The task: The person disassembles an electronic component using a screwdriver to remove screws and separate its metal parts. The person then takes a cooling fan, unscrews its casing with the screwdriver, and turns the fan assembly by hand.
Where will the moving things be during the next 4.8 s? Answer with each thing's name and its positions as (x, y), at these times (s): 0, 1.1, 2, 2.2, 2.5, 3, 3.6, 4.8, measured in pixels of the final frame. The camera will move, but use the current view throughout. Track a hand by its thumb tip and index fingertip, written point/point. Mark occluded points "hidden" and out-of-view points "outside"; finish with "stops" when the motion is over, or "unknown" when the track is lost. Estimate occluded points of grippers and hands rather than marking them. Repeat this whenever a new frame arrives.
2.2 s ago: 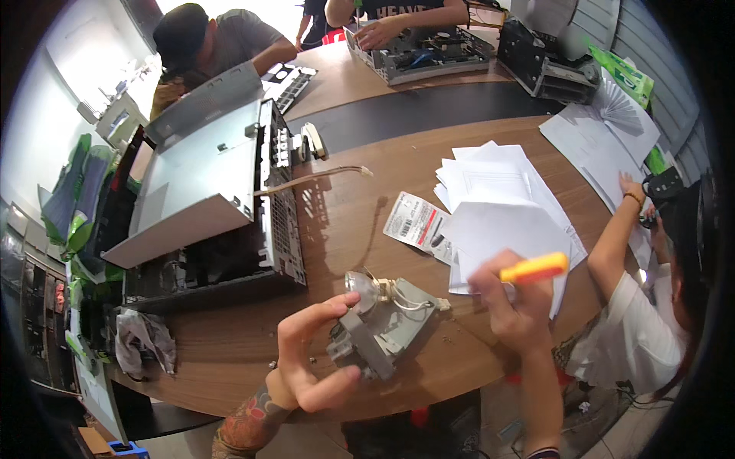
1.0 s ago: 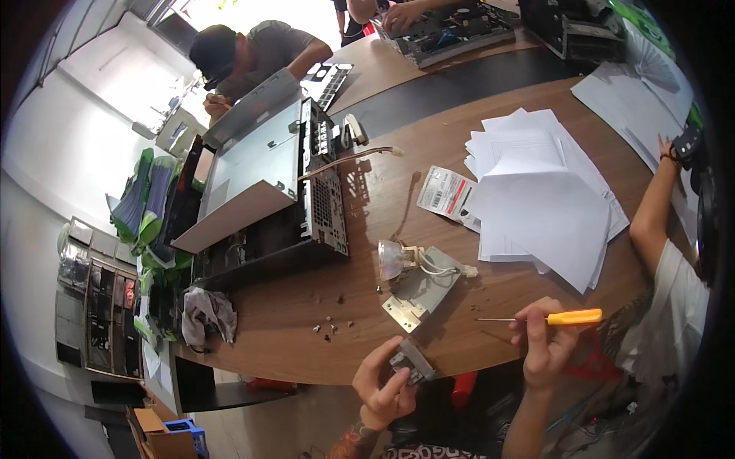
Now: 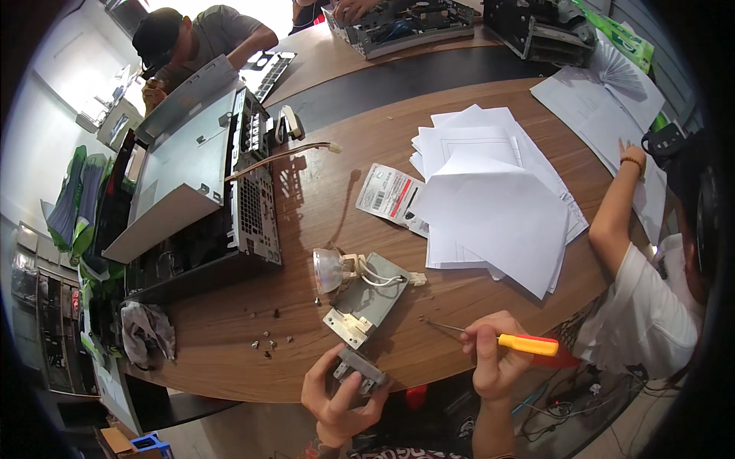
yellow and red screwdriver: (506, 341) (493, 350) (476, 355) (473, 355) stops
right hand: (481, 326)/(474, 332) (480, 348)/(466, 352) (460, 355)/(446, 359) (457, 355)/(443, 359) (450, 355)/(441, 361) stops

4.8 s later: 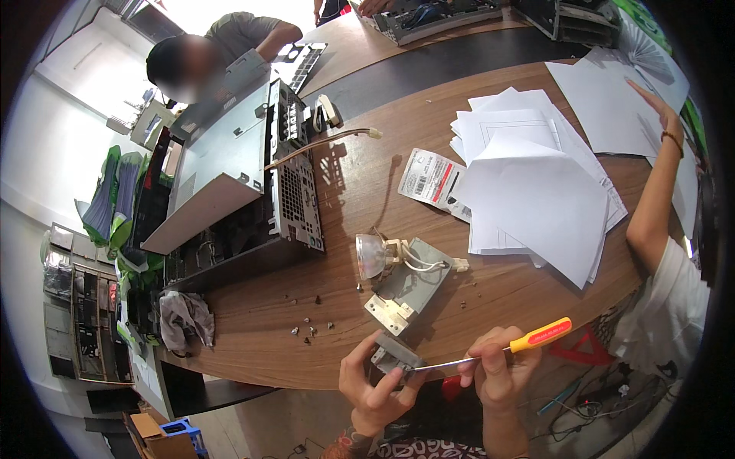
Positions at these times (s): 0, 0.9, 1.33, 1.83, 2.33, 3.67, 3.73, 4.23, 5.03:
yellow and red screwdriver: (508, 348) (508, 348) (506, 348) (513, 350) (515, 348) (512, 353) (509, 355) (501, 361) (500, 360)
right hand: (486, 346)/(479, 350) (488, 345)/(479, 351) (484, 345)/(478, 352) (496, 347)/(484, 351) (499, 344)/(486, 350) (494, 349)/(483, 353) (490, 352)/(481, 354) (474, 361)/(470, 360) (471, 361)/(468, 360)

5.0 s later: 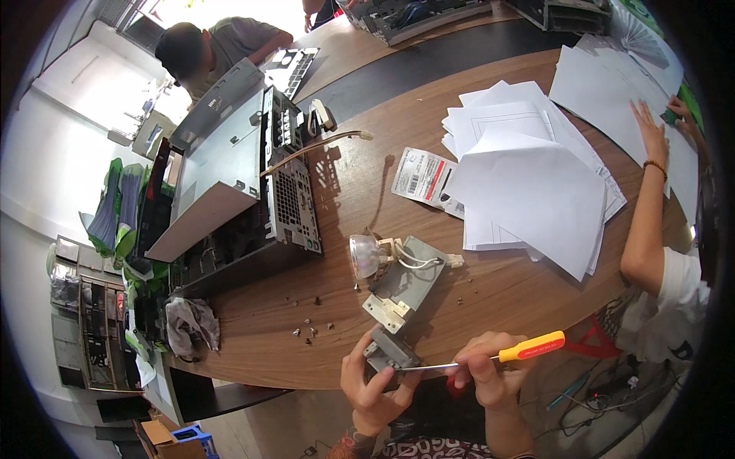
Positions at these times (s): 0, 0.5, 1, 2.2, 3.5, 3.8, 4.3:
yellow and red screwdriver: (497, 357) (497, 356) (501, 352) (499, 344) (501, 345) (509, 344) (509, 344)
right hand: (468, 359)/(465, 358) (469, 359)/(464, 357) (478, 354)/(468, 353) (477, 345)/(468, 347) (479, 346)/(472, 347) (491, 340)/(479, 346) (494, 340)/(480, 346)

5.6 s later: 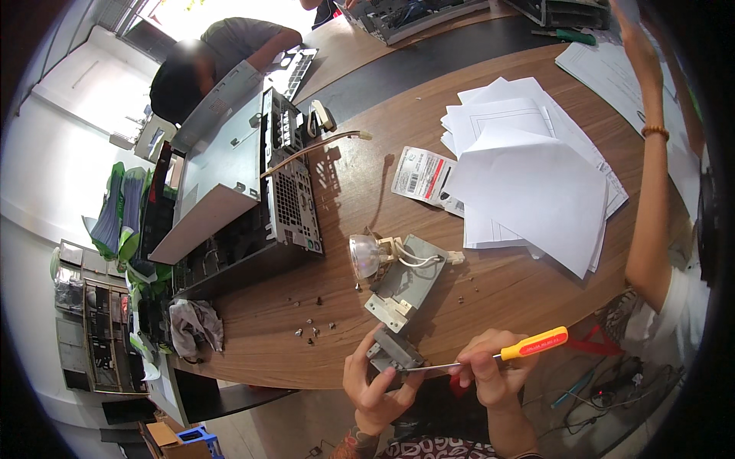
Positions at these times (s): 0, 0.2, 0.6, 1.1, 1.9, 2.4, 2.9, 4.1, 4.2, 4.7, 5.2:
yellow and red screwdriver: (500, 355) (499, 356) (502, 355) (510, 351) (505, 355) (506, 353) (508, 350) (547, 295) (531, 287) (516, 289) (496, 303)
right hand: (470, 356)/(469, 358) (469, 357)/(468, 358) (480, 356)/(472, 356) (492, 350)/(479, 353) (479, 357)/(471, 357) (487, 354)/(474, 355) (488, 350)/(477, 351) (532, 288)/(520, 289) (512, 287)/(511, 276) (492, 308)/(486, 301) (466, 324)/(462, 317)

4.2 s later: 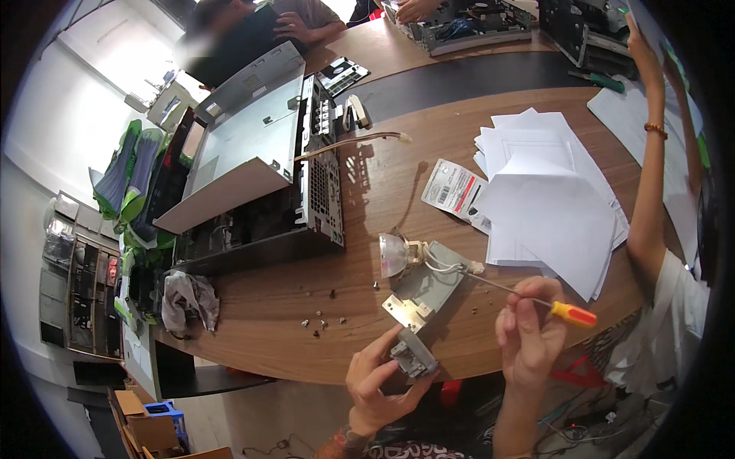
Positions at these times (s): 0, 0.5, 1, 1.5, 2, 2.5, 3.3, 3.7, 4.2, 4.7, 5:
yellow and red screwdriver: (546, 304) (533, 304) (513, 315) (507, 320) (509, 323) (505, 320) (507, 324) (513, 317) stops
left hand: (433, 370)/(391, 362) (432, 371)/(396, 360) (430, 370)/(390, 361) (427, 372)/(404, 366) (429, 372)/(410, 366) (429, 372)/(410, 367) (428, 371)/(413, 368) (431, 368)/(405, 366) (428, 375)/(389, 365) stops
right hand: (529, 301)/(528, 292) (510, 318)/(502, 312) (483, 331)/(480, 325) (474, 335)/(479, 329) (473, 338)/(480, 335) (471, 337)/(479, 334) (466, 344)/(476, 334) (476, 338)/(478, 328) (483, 333)/(482, 331) stops

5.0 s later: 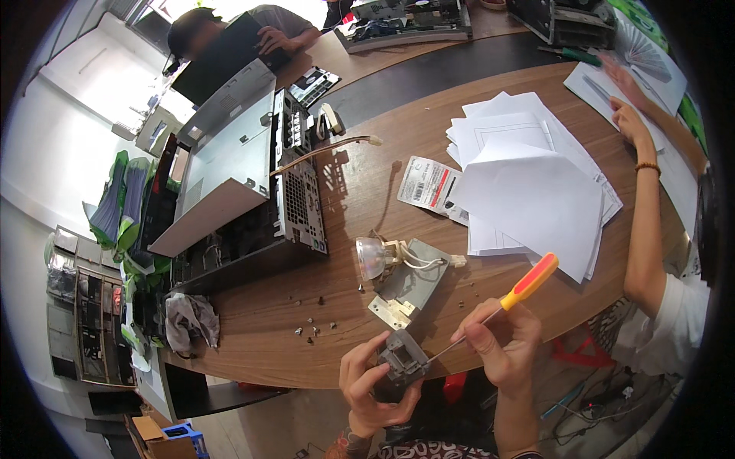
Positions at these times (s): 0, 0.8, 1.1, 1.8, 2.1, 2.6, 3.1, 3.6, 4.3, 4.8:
yellow and red screwdriver: (502, 306) (496, 306) (492, 304) (494, 310) (494, 299) (491, 307) (488, 307) (488, 300) (488, 303) (480, 313)
left hand: (420, 374)/(383, 364) (419, 374)/(385, 365) (419, 371)/(388, 362) (419, 369)/(393, 357) (419, 369)/(393, 357) (419, 369)/(395, 355) (418, 369)/(394, 356) (416, 369)/(394, 355) (418, 368)/(395, 353) (410, 369)/(386, 356)
right hand: (466, 327)/(469, 323) (455, 335)/(459, 322) (450, 340)/(450, 324) (444, 342)/(456, 331) (445, 341)/(444, 324) (442, 344)/(446, 333) (447, 341)/(434, 329) (436, 341)/(442, 333) (431, 345)/(444, 341) (421, 349)/(431, 340)

